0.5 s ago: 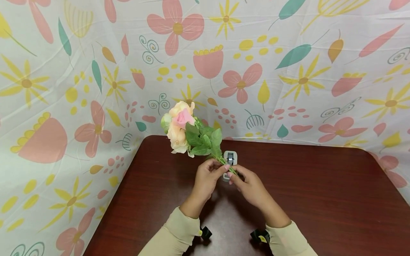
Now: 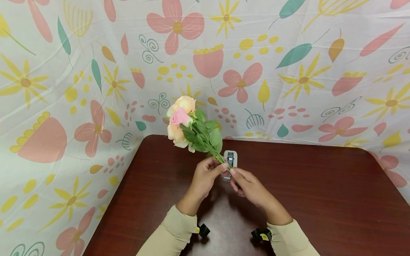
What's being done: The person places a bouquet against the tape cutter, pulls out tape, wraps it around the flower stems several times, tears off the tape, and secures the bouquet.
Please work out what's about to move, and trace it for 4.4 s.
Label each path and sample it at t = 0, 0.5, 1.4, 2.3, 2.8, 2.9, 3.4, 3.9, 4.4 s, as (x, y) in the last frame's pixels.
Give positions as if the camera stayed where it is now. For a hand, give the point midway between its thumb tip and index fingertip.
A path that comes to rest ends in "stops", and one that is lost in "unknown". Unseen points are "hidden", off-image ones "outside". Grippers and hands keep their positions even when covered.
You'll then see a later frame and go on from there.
bouquet of pastel roses: (201, 137) (203, 136) (205, 134) (205, 136) (204, 136) (204, 136) (206, 133) (210, 131) (207, 133)

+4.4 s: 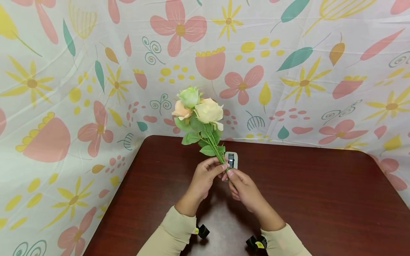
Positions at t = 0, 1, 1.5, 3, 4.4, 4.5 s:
bouquet of pastel roses: (208, 134) (210, 133) (222, 132) (260, 144) (266, 159) (265, 160)
left hand: (234, 163) (235, 164) (235, 164) (250, 181) (246, 193) (245, 193)
right hand: (233, 177) (233, 175) (235, 172) (259, 153) (263, 168) (263, 170)

